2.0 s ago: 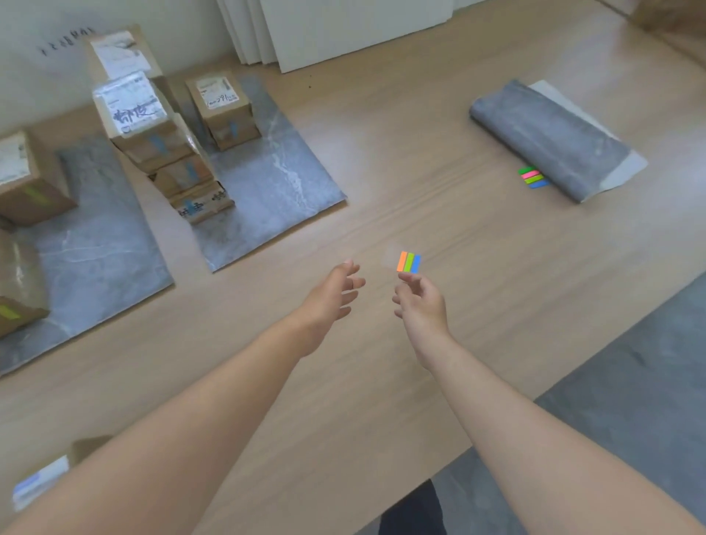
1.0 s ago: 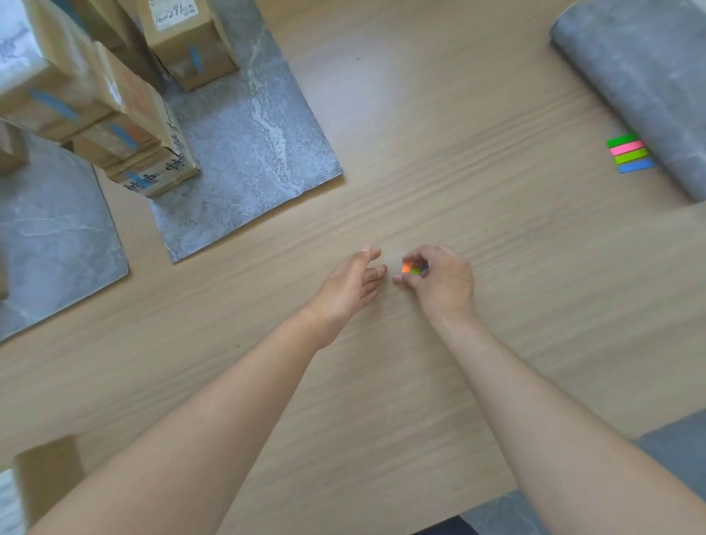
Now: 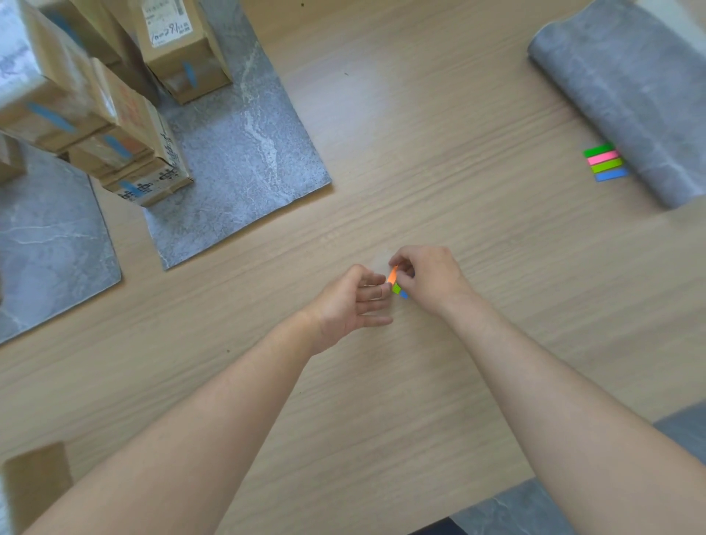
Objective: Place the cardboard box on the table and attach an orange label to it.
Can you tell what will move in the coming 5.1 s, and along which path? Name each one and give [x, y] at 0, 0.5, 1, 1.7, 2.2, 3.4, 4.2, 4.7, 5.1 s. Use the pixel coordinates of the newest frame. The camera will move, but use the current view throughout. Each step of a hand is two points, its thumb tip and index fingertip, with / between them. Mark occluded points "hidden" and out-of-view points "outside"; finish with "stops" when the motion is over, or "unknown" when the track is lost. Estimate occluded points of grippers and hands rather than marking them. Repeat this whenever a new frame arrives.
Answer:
small cardboard box with blue-marked shipping label: [33, 483] [33, 483] [33, 483] [33, 483] [33, 483] [33, 483] [33, 483] outside outside
orange label: [393, 275] [417, 247] [382, 249] [118, 386] hidden outside outside outside outside
left hand: [370, 278]/[387, 287] [383, 273]/[388, 288] [367, 276]/[370, 277] [146, 408]/[151, 417] outside outside outside outside outside
right hand: [401, 274]/[390, 265] [440, 246]/[431, 235] [396, 258]/[411, 245] [171, 433]/[154, 414] outside outside outside outside outside

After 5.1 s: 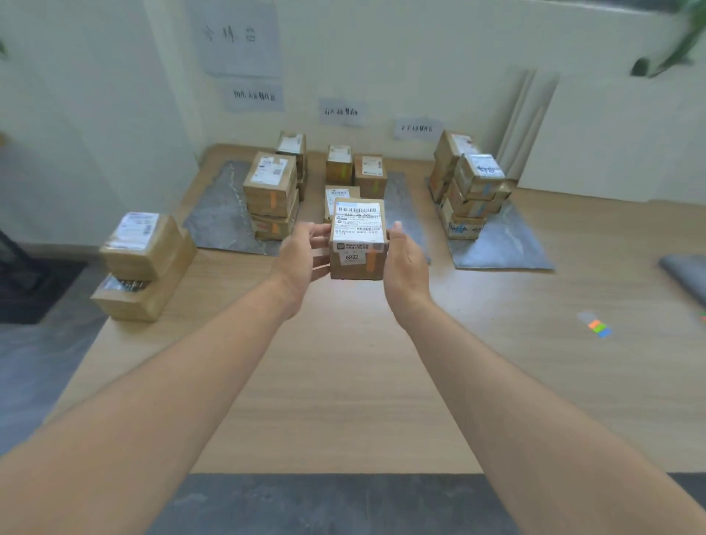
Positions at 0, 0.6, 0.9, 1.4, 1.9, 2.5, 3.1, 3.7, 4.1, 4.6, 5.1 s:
small cardboard box with blue-marked shipping label: [359, 238] [344, 89] [286, 82] [188, 113] [196, 143] [226, 174] [234, 179] stops
medium cardboard box with wrinkled shipping label: [141, 245] [141, 245] [141, 245] [141, 245] [141, 245] [141, 245] [141, 245] [141, 245] [141, 245] [145, 247] [135, 196]
orange label: [371, 263] [365, 111] [308, 108] [204, 137] [206, 169] [227, 184] [243, 194] [243, 194] [243, 194] [243, 194] hidden
left hand: [311, 227]/[340, 230] [278, 45]/[318, 69] [219, 47]/[257, 64] [134, 85]/[156, 101] [163, 130]/[175, 133] [204, 166]/[215, 173] [202, 163]/[215, 176] [143, 141]/[164, 154] [97, 161]/[121, 171] [93, 205]/[112, 222] [70, 154]/[97, 174]
right hand: [399, 223]/[367, 236] [399, 43]/[358, 75] [333, 45]/[301, 68] [210, 95]/[190, 106] [202, 143]/[199, 147] [225, 167]/[224, 172] [235, 182]/[231, 182] [184, 148]/[176, 151] [162, 172]/[158, 175] [148, 219]/[137, 230] [131, 172]/[126, 181]

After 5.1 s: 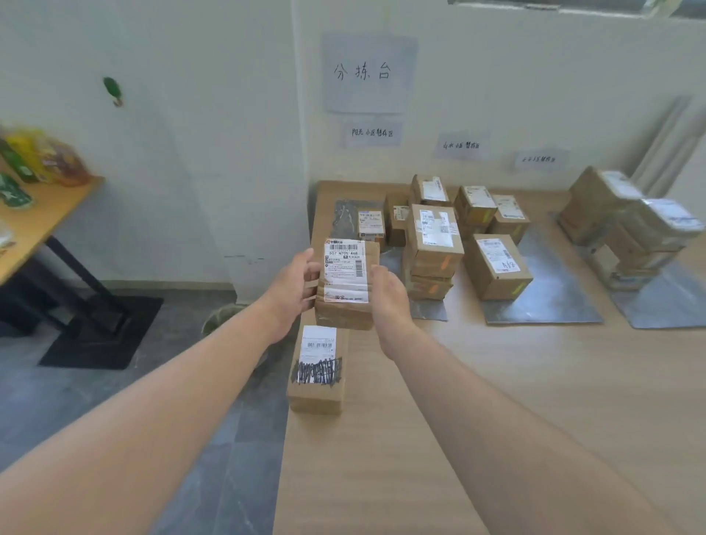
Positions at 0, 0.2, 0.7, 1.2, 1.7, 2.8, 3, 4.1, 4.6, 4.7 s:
medium cardboard box with wrinkled shipping label: [346, 282] [377, 254] [561, 229] outside outside [670, 395] [643, 419] [628, 442] stops
left hand: [314, 252]/[334, 270] [342, 221]/[365, 244] [563, 191]/[565, 221] outside outside [691, 401]/[683, 407] [657, 426]/[663, 433] outside outside outside
right hand: [376, 269]/[360, 275] [413, 243]/[396, 249] [682, 228]/[639, 235] outside outside outside outside outside outside outside

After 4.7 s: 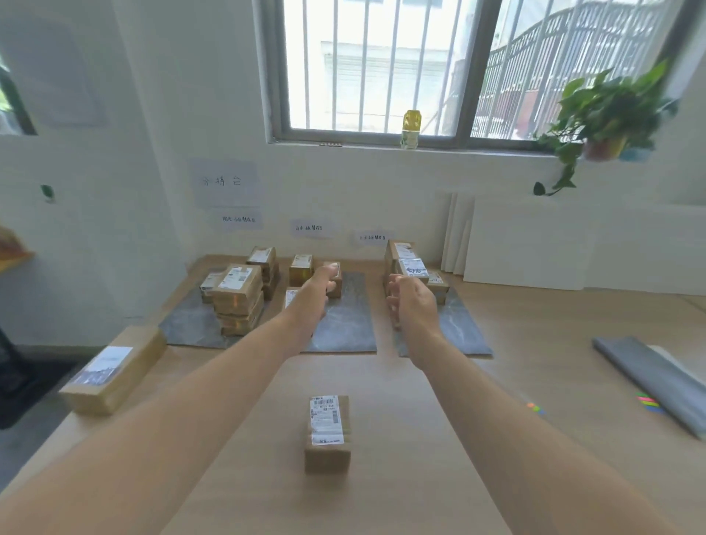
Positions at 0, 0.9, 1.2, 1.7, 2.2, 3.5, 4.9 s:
orange label: hidden hidden hidden hidden [531, 407] [547, 386] [389, 383]
left hand: [339, 265]/[338, 270] [474, 314]/[474, 323] [515, 334]/[517, 345] [520, 375]/[523, 386] [518, 379]/[519, 392] [530, 378]/[532, 394] [387, 385]/[385, 386]
right hand: [396, 280]/[383, 285] [513, 336]/[502, 333] [554, 365]/[545, 362] [542, 408]/[534, 400] [525, 411]/[532, 405] [554, 387]/[554, 387] [418, 392]/[412, 378]

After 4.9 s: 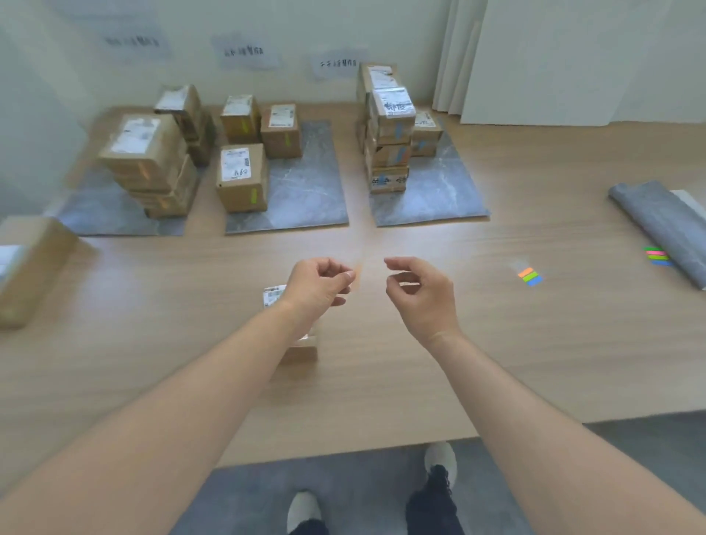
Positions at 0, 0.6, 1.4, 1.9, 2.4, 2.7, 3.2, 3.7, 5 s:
medium cardboard box with wrinkled shipping label: [293, 329] [293, 329] [293, 329] [290, 319] [258, 236] [225, 142] outside outside [69, 160]
orange label: [356, 271] [299, 360] [309, 351] [297, 353] [274, 276] [246, 188] [200, 20] outside [77, 185]
left hand: [353, 274]/[351, 276] [291, 363]/[290, 365] [267, 367]/[268, 366] [240, 328]/[270, 321] [164, 234]/[219, 236] [66, 111]/[165, 128] outside outside [3, 144]/[38, 160]
right hand: [395, 280]/[388, 263] [321, 348]/[303, 334] [307, 360]/[308, 346] [304, 321]/[302, 321] [277, 230]/[274, 229] [256, 110]/[250, 114] outside outside [60, 156]/[69, 153]

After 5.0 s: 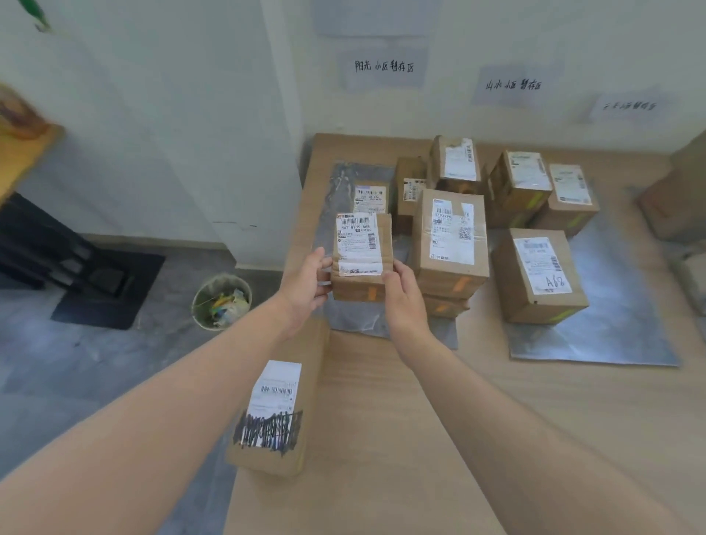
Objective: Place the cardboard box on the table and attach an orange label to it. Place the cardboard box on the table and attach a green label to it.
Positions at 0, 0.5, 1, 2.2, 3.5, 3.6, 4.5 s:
medium cardboard box with wrinkled shipping label: [362, 256] [365, 267] stops
long cardboard box with black scribbles: [278, 399] [278, 399] [278, 399] [278, 399] [280, 391] [282, 389] [333, 435]
right hand: [389, 274]/[387, 261] [380, 283]/[383, 275] [394, 283]/[391, 271] unknown

